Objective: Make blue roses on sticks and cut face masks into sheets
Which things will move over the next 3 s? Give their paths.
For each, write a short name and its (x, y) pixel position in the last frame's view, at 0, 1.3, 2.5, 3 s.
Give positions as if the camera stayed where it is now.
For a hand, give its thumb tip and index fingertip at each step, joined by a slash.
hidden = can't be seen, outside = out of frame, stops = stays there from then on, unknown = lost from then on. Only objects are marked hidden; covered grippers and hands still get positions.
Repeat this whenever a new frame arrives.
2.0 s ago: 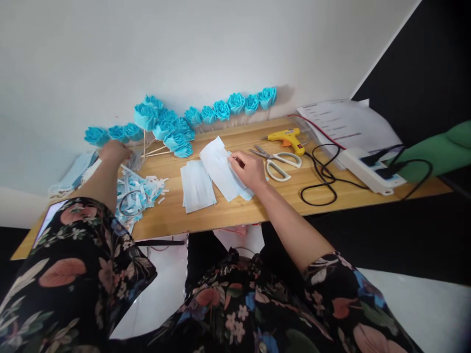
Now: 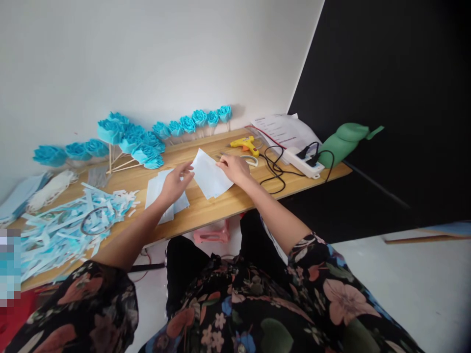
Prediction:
light blue face mask sheet: (210, 174) (201, 161) (181, 159) (188, 160)
white-handled scissors: (249, 160) (249, 160) (228, 156) (221, 166)
left hand: (192, 173)/(193, 162) (210, 169)/(205, 171) (193, 162)/(190, 167) (198, 168)/(194, 172)
right hand: (217, 162)/(220, 167) (209, 147)/(213, 157) (225, 162)/(222, 153) (219, 175)/(214, 165)

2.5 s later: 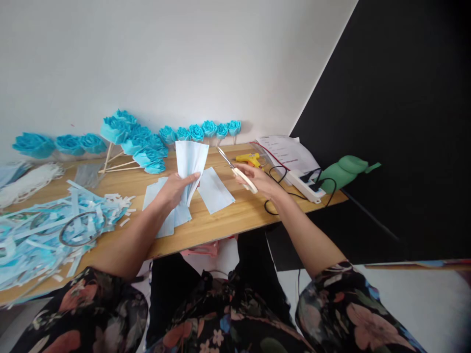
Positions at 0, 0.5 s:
white-handled scissors: (238, 173) (232, 182)
right hand: (235, 178)/(231, 167) (228, 191)/(222, 179)

